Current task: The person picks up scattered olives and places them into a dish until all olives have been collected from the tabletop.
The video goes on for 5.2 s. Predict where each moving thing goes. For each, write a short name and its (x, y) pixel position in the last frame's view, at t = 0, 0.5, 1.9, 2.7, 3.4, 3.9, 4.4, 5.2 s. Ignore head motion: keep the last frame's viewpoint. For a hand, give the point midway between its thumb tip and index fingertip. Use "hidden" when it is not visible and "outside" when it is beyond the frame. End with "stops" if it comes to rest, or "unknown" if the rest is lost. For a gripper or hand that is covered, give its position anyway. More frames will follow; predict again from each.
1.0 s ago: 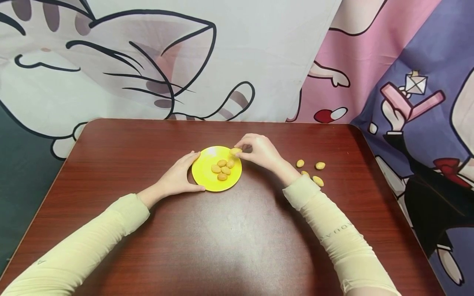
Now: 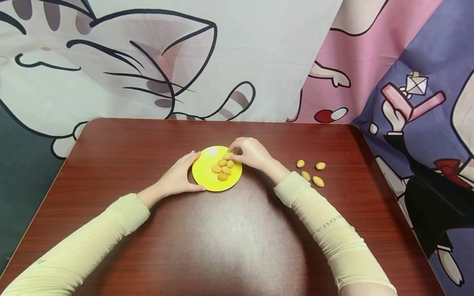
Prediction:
yellow olive: (301, 164) (301, 164) (301, 164) (301, 164) (300, 164) (299, 164) (289, 161) (259, 157)
right hand: (227, 155) (229, 155) (284, 151) (303, 161) (301, 163) (300, 163) (289, 160) (259, 158)

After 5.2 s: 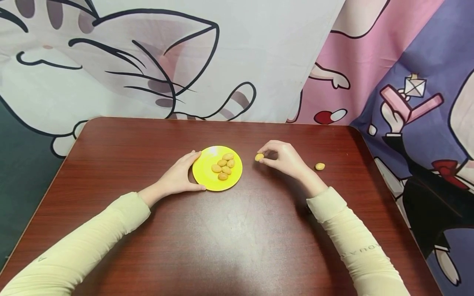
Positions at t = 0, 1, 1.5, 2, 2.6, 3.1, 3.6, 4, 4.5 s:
yellow olive: (259, 157) (224, 167) (216, 173) stops
right hand: (259, 158) (221, 168) (213, 174) (213, 176) (215, 173) (235, 160) (261, 155) (282, 157) (301, 167)

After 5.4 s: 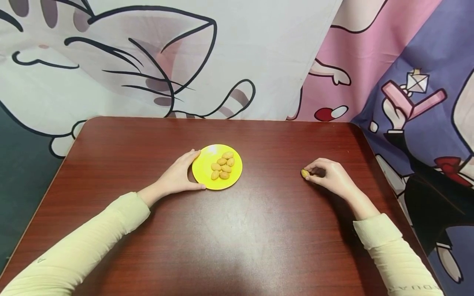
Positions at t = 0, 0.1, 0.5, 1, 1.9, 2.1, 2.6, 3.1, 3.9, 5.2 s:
yellow olive: (305, 173) (305, 173) (305, 174) (300, 171) (267, 159) (256, 159) (233, 161) (215, 166) (208, 169) (208, 170)
right hand: (305, 175) (305, 175) (305, 174) (300, 172) (267, 159) (256, 159) (233, 161) (213, 166) (204, 169) (223, 156)

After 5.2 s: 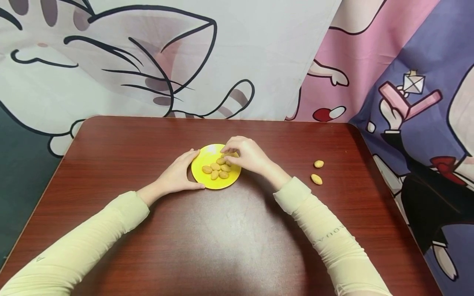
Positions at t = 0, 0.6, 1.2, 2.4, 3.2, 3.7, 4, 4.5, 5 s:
yellow olive: (318, 164) (318, 164) hidden (318, 164) (318, 163) (316, 160) (311, 158) (299, 156) (282, 151)
right hand: (222, 156) (255, 146) (291, 149) (321, 162) (321, 164) (318, 161) (313, 159) (301, 157) (283, 153)

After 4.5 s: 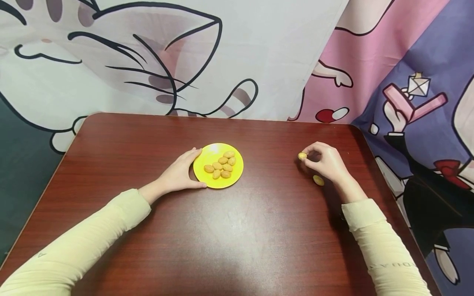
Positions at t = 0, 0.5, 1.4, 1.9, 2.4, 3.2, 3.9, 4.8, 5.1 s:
yellow olive: (302, 156) (285, 152) (247, 149) (230, 152) (217, 155) (209, 161) stops
right hand: (304, 157) (286, 153) (246, 151) (229, 152) (214, 155) (208, 160) (209, 158) (242, 150) (256, 149)

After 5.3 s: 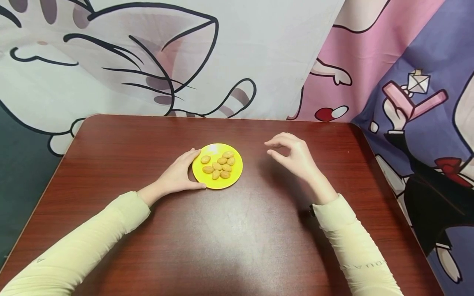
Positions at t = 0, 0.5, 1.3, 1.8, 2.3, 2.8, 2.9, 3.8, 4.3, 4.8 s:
yellow olive: (318, 180) (318, 180) (318, 180) (318, 180) (317, 179) (316, 179) (316, 179) (297, 167) (279, 159) (261, 153)
right hand: (267, 148) (298, 152) (314, 164) (317, 172) (316, 176) (316, 179) (316, 180) (296, 167) (277, 160) (258, 154)

